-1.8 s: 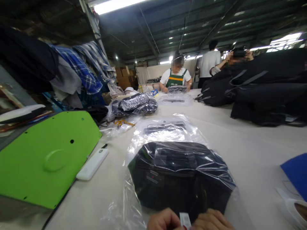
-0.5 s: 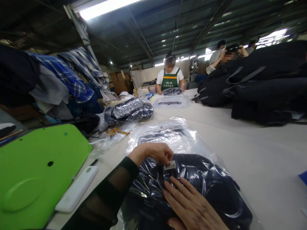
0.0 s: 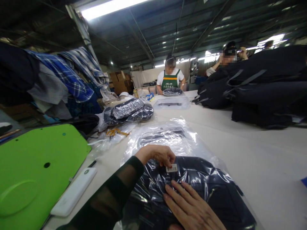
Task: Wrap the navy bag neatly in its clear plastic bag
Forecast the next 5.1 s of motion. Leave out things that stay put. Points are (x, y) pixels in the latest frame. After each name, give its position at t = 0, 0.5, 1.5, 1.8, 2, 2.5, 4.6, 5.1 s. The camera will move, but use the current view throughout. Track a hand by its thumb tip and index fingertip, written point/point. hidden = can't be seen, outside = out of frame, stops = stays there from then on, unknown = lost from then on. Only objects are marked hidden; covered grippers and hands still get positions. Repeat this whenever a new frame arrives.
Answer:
navy bag in clear plastic bag: (186, 196) (186, 196) (186, 196) (186, 196) (186, 196) (186, 196) (186, 159) (182, 186)
small white label sticker: (172, 168) (173, 169) (175, 174) (172, 173) (172, 173) (172, 173) hidden hidden
left hand: (169, 169)/(170, 167) (169, 169)/(170, 169) (171, 182)/(177, 176) (145, 209)/(153, 196) outside/(108, 227) outside/(108, 216) outside outside

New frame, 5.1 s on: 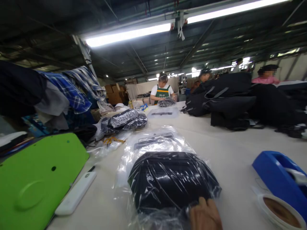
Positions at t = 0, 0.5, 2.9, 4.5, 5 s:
navy bag in clear plastic bag: (173, 181) (175, 189) (181, 188) (176, 192) (173, 194)
left hand: (210, 216)/(210, 207) (156, 178)/(158, 163) (159, 223)/(159, 184) (150, 229)/(157, 217) outside
right hand: (184, 203)/(183, 207) (212, 198)/(199, 195) outside outside outside

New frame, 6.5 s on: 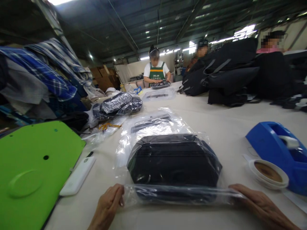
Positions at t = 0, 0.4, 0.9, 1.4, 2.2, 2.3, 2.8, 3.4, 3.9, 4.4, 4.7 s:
left hand: (123, 188)/(123, 198) (130, 189)/(126, 188) (128, 172)/(126, 182) (129, 167)/(126, 179) (140, 166)/(143, 160) (149, 170)/(143, 161) (153, 168)/(157, 156) (156, 169)/(164, 168) (155, 167)/(159, 170) (165, 163)/(161, 164) (166, 158)/(163, 162)
right hand: (231, 191)/(231, 199) (223, 180)/(230, 196) (224, 175)/(233, 193) (220, 169)/(230, 189) (217, 170)/(220, 186) (217, 167)/(221, 187) (216, 167)/(222, 188) (216, 167)/(227, 188) (216, 167)/(228, 187) (216, 165)/(227, 187) (217, 163)/(231, 190)

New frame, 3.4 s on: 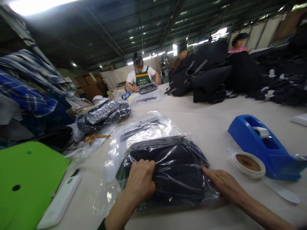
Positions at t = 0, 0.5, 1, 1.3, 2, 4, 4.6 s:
left hand: (144, 179)/(153, 176) (143, 177)/(148, 180) (154, 171)/(149, 173) (154, 165)/(152, 170) (156, 164)/(154, 168) stops
right hand: (202, 166)/(215, 186) (202, 166)/(215, 185) (201, 165)/(214, 185) (202, 163)/(218, 188) (212, 162)/(218, 176) unknown

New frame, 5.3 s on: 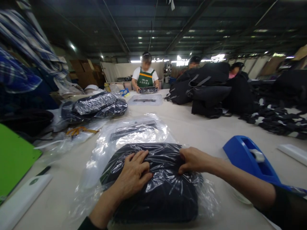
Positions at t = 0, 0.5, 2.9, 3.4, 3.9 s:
right hand: (180, 175)/(184, 162) (183, 157)/(183, 158) outside unknown

